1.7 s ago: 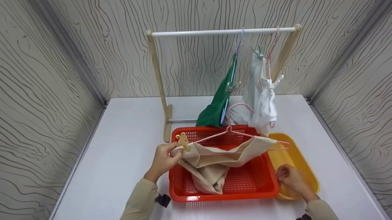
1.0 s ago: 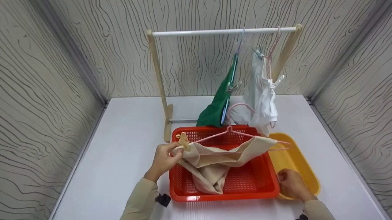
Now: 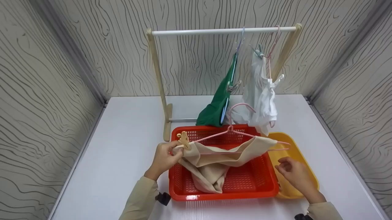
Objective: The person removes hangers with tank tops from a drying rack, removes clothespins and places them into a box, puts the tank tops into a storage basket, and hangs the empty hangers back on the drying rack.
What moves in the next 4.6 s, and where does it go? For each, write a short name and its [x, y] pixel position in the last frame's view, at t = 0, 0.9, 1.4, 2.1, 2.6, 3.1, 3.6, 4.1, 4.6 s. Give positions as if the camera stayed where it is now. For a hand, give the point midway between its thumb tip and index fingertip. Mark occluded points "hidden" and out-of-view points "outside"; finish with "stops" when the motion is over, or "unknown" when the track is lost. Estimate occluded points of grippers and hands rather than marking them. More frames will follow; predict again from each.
pink wire hanger: [232, 137] [231, 138] [232, 138] [234, 138] [236, 138] [237, 140] stops
beige tank top: [217, 162] [217, 162] [218, 162] [216, 163] [211, 167] [209, 173] stops
right hand: [281, 171] [271, 165] [257, 164] [231, 162] [218, 163] [203, 159] [197, 150] [194, 145] [191, 146]

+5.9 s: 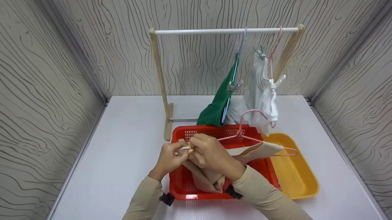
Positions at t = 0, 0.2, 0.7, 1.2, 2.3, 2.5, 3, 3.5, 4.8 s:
pink wire hanger: [239, 142] [238, 141] [238, 140] [237, 140] [235, 137] stops
beige tank top: [209, 175] [209, 175] [208, 176] [208, 176] [210, 170] [211, 170] [217, 163] stops
tan clothespin: hidden hidden [192, 148] [194, 152] [212, 157] [217, 157] [234, 158] [246, 159] [278, 163]
right hand: [195, 155] [194, 155] [197, 154] [199, 156] [215, 163] [220, 163] [235, 164] [249, 165] [279, 170]

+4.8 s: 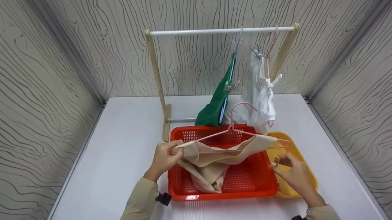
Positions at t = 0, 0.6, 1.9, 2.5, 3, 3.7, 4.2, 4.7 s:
tan clothespin: [276, 162] [282, 165] [283, 175] [283, 177] [284, 181] stops
right hand: [278, 169] [283, 172] [287, 178] [288, 182] [291, 180] [292, 164] [295, 155] [276, 152]

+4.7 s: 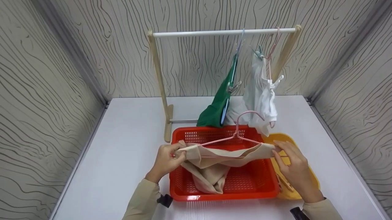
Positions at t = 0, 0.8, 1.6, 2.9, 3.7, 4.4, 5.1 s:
pink wire hanger: [236, 142] [240, 143] [242, 144] [250, 141] [250, 139] [247, 137] [243, 139]
left hand: [191, 157] [194, 157] [194, 155] [181, 149] [182, 153] [184, 152] [179, 145]

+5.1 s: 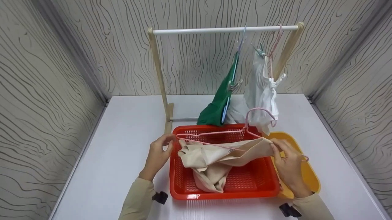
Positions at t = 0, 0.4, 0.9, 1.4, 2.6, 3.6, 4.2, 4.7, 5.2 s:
pink wire hanger: [244, 138] [240, 140] [235, 142] [232, 143] [227, 141] [206, 136] [194, 133] [184, 127] [173, 124]
left hand: [179, 144] [182, 141] [193, 147] [196, 150] [190, 147] [172, 145] [160, 143] [149, 141] [137, 139]
right hand: [274, 148] [270, 149] [265, 150] [262, 150] [266, 149] [276, 148] [256, 160] [254, 164] [254, 165]

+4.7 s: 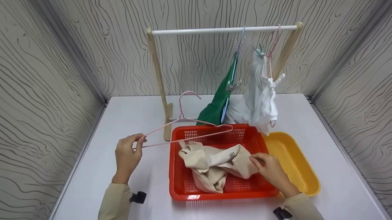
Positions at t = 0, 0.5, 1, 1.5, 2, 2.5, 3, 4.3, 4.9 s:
pink wire hanger: [183, 127] [172, 124] [158, 108] [164, 90] [162, 70] [166, 69] stops
left hand: [149, 142] [136, 140] [128, 136] [140, 125] [146, 109] [152, 105] [155, 107] [175, 122] [191, 140]
right hand: [254, 165] [254, 165] [253, 165] [253, 166] [253, 165] [250, 164] [232, 177] [230, 172] [229, 156]

